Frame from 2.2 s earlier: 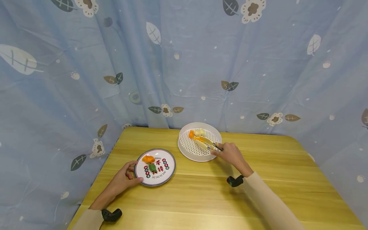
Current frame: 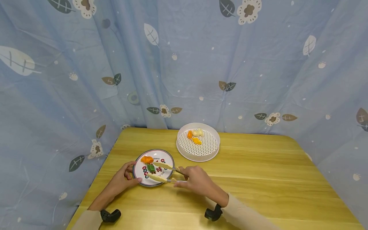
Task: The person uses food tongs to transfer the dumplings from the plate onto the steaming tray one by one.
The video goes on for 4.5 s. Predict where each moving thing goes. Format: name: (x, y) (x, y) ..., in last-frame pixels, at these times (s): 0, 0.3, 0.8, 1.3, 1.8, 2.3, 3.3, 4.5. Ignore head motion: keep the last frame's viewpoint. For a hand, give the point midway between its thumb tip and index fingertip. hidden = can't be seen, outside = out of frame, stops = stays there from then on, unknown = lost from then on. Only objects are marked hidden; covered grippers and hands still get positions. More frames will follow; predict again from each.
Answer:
food tongs with cream tips: (169, 174) (168, 175) (167, 173) (167, 173) (169, 169) (177, 162) (197, 146) (196, 144)
green dumpling: (151, 168) (151, 168) (152, 167) (152, 167) (153, 163) (162, 155) (185, 137) (187, 139)
right hand: (174, 179) (173, 181) (171, 180) (170, 177) (173, 175) (182, 170) (199, 150) (199, 152)

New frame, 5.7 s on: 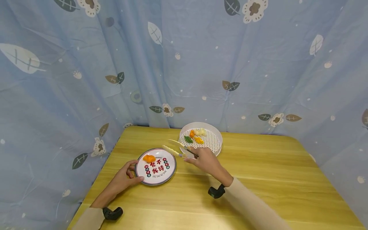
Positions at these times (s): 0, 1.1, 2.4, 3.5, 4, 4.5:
food tongs with cream tips: (181, 151) (166, 165) (169, 163) (196, 148) (208, 148) (209, 150)
orange dumpling: (149, 158) (149, 158) (152, 155) (179, 139) (193, 137) (195, 144)
right hand: (184, 157) (171, 168) (173, 167) (200, 154) (213, 153) (214, 153)

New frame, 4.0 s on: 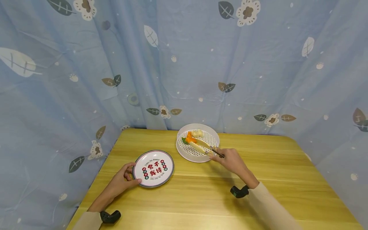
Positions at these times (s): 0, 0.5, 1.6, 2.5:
food tongs with cream tips: (205, 149) (207, 151) (204, 147) (182, 169)
right hand: (210, 154) (211, 154) (208, 155) (188, 177)

